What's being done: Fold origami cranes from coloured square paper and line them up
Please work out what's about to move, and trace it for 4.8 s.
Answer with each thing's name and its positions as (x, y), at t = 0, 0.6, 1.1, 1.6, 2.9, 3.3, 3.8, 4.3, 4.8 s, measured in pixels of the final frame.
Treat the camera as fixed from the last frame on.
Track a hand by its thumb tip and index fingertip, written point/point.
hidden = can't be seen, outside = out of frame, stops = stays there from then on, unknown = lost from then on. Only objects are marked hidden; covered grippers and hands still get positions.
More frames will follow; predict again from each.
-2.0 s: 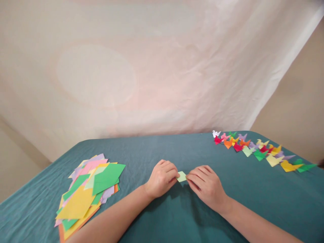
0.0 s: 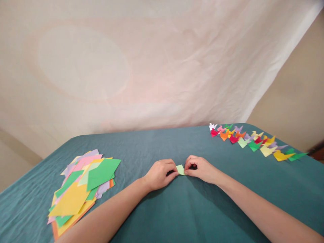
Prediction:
left hand: (178, 174)/(179, 175) (177, 172)/(178, 174) (177, 171)/(177, 174) (176, 171)/(180, 172) (181, 185)/(182, 175) stops
right hand: (185, 172)/(186, 173) (186, 171)/(185, 173) (184, 172)/(185, 174) (184, 171)/(186, 173) (192, 171)/(184, 174) (190, 173)/(182, 176) (190, 177)/(183, 177) stops

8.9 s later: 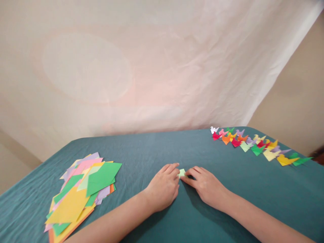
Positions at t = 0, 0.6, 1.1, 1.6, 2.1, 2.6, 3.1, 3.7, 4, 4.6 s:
left hand: (181, 187)/(181, 180) (183, 188)/(182, 177) (180, 188)/(181, 178) (178, 181)/(179, 179) (178, 179)/(180, 178) (178, 177)/(180, 176) (177, 177)/(179, 176) (178, 175)/(180, 172) (178, 178)/(179, 171) (178, 178)/(180, 176)
right hand: (190, 184)/(182, 180) (191, 184)/(183, 181) (193, 183)/(186, 182) (200, 179)/(187, 178) (187, 173)/(176, 169) (186, 173)/(179, 171) (191, 173)/(180, 174) (190, 173)/(184, 174) (189, 175)/(185, 174) (186, 178)/(185, 180)

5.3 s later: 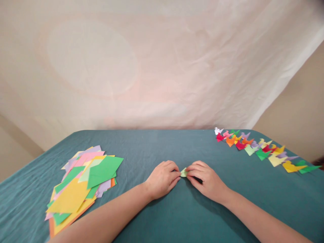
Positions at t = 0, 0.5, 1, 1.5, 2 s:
left hand: (180, 179)/(182, 178) (180, 179)/(182, 179) (181, 181)/(183, 180) (188, 195)/(188, 179) (189, 198)/(188, 177)

